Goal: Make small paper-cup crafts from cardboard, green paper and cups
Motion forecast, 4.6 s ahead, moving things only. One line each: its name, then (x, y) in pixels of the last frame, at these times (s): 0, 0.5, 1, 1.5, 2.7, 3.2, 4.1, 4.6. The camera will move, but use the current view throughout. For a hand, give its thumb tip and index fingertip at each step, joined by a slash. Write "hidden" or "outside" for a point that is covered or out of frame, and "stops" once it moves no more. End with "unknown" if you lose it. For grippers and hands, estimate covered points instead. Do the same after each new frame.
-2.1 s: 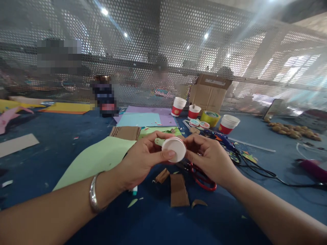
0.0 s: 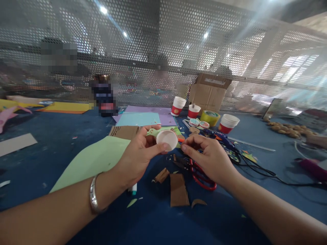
white paper-cup turtle with green head and tail: (167, 141) (168, 140) (168, 144) (173, 151) (178, 148) (176, 148) (174, 145) (167, 135)
left hand: (172, 144)/(160, 128) (174, 144)/(165, 130) (172, 141)/(163, 130) (172, 140)/(171, 133) (179, 142)/(179, 145) (175, 141)/(178, 147) (179, 147)/(178, 145) (168, 144)/(168, 131)
right hand: (183, 146)/(183, 151) (183, 143)/(183, 144) (179, 151)/(175, 138) (177, 160)/(172, 141) (179, 159)/(178, 141) (177, 158)/(176, 141) (177, 155)/(176, 142) (179, 148)/(179, 135)

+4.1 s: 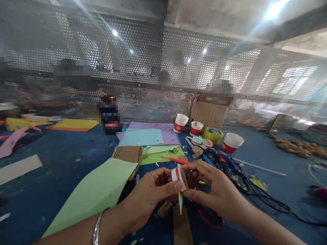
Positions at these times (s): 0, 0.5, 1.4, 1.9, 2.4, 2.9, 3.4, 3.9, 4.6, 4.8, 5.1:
white paper-cup turtle with green head and tail: (179, 179) (172, 167) (173, 167) (175, 169) (176, 170) (178, 175) (177, 177) (180, 178) (181, 178) (181, 180) (180, 181)
left hand: (185, 185)/(183, 178) (173, 180)/(172, 160) (175, 180)/(174, 161) (176, 182)/(177, 164) (177, 182)/(177, 165) (179, 187)/(179, 169) (183, 190)/(178, 169) (185, 193)/(184, 169) (184, 189)/(183, 176) (181, 190)/(185, 175) (180, 188)/(187, 174)
right hand: (182, 191)/(180, 173) (184, 182)/(183, 165) (186, 183)/(184, 165) (186, 184)/(184, 167) (186, 184)/(184, 167) (186, 178)/(184, 171) (181, 187)/(181, 171) (181, 190)/(181, 170) (183, 188)/(182, 178) (185, 182)/(184, 178) (184, 182)/(183, 178)

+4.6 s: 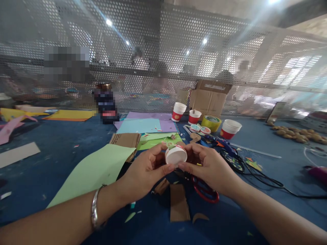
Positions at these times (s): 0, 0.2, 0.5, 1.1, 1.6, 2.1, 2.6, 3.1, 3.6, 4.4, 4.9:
white paper-cup turtle with green head and tail: (176, 156) (176, 158) (175, 159) (176, 156) (175, 159) (175, 160) (175, 161) (170, 153) (168, 152) (168, 153) (163, 149)
left hand: (178, 165)/(178, 155) (175, 167)/(180, 153) (175, 165)/(182, 152) (177, 164)/(175, 147) (176, 163)/(179, 153) (177, 164)/(179, 159) (177, 159)/(175, 158) (172, 151)/(171, 151) (174, 153)/(171, 151) (172, 153)/(171, 150) (167, 149)/(165, 146)
right hand: (177, 165)/(177, 157) (180, 159)/(179, 157) (179, 160)/(179, 157) (181, 156)/(180, 155) (179, 161)/(179, 159) (178, 164)/(180, 159) (179, 161)/(178, 162) (178, 163)/(181, 171) (177, 163)/(181, 172) (178, 163)/(181, 170) (180, 157)/(182, 165)

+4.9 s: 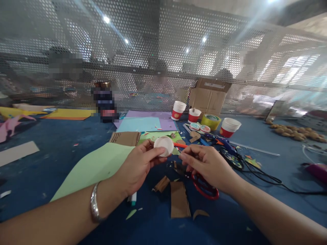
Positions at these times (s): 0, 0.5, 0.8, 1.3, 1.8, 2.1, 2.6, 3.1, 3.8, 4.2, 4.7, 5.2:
white paper-cup turtle with green head and tail: (163, 147) (163, 148) (169, 155) (175, 156) (172, 155) (165, 157) (155, 143) (151, 138) (147, 133) (144, 129) (139, 123) (141, 125)
folded brown cardboard scrap: (162, 184) (162, 184) (162, 184) (162, 184) (162, 184) (162, 184) (162, 184) (162, 184) (162, 184) (163, 195) (163, 199) (163, 199)
left hand: (167, 147)/(166, 144) (167, 146)/(166, 143) (176, 156)/(173, 152) (170, 145)/(175, 145) (173, 148)/(176, 148) (172, 149)/(167, 150) (158, 138)/(152, 138) (153, 135)/(146, 133) (147, 130)/(140, 126) (143, 126)/(136, 123) (137, 122)/(132, 119) (139, 122)/(132, 119)
right hand: (180, 154)/(182, 163) (182, 155)/(183, 148) (175, 169)/(174, 146) (177, 166)/(175, 148) (176, 167)/(174, 146) (175, 169)/(173, 151) (188, 154)/(184, 157) (192, 159)/(192, 165) (175, 186)/(170, 184) (170, 195)/(163, 194) (180, 174)/(176, 176) (197, 178)/(206, 180)

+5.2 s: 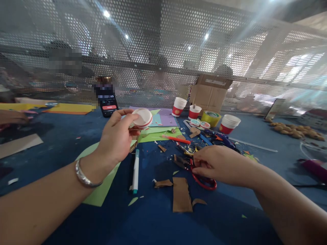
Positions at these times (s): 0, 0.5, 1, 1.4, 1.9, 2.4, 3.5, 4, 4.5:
white paper-cup turtle with green head and tail: (142, 118) (165, 171) (164, 171) (164, 171) (164, 171) (164, 171) (165, 171) (166, 173) (167, 178)
tiny brown cardboard cutout: (173, 131) (173, 131) (173, 131) (173, 131) (172, 131) hidden (165, 170) (166, 172) hidden
left hand: (141, 114)/(134, 112) (170, 159)/(170, 154) (162, 147)/(163, 148) (154, 141)/(155, 144) (173, 128)/(174, 126) (180, 129)/(180, 125) (167, 184)/(169, 149) (160, 180)/(171, 152) (150, 179)/(162, 178)
right hand: (195, 169)/(205, 172) (197, 175)/(207, 173) (200, 167)/(207, 166) (203, 161)/(210, 161) (202, 164)/(210, 164) (202, 164)/(210, 164) (183, 163)/(178, 164) (173, 181)/(171, 182) (177, 182)/(172, 182)

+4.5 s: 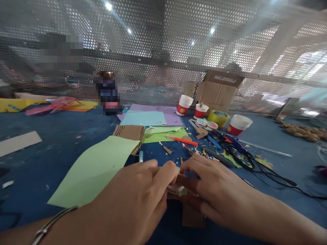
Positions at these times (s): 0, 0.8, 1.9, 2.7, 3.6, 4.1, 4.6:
white paper-cup turtle with green head and tail: (175, 185) (176, 180) stops
dark gray pen: (220, 158) (220, 158) (220, 158) (220, 158) (220, 158) (216, 151) (193, 153)
left hand: (158, 189)/(171, 188) (185, 208)/(181, 193) (187, 230)/(181, 190) (187, 232)/(182, 191) (186, 228)/(182, 186) (184, 229)/(184, 184) (169, 227)/(185, 186)
right hand: (188, 192)/(181, 191) (208, 143)/(203, 143) (207, 114)/(206, 114) (211, 141)/(209, 140) (222, 136)/(217, 139) (218, 154)/(222, 156) (195, 160)/(194, 160)

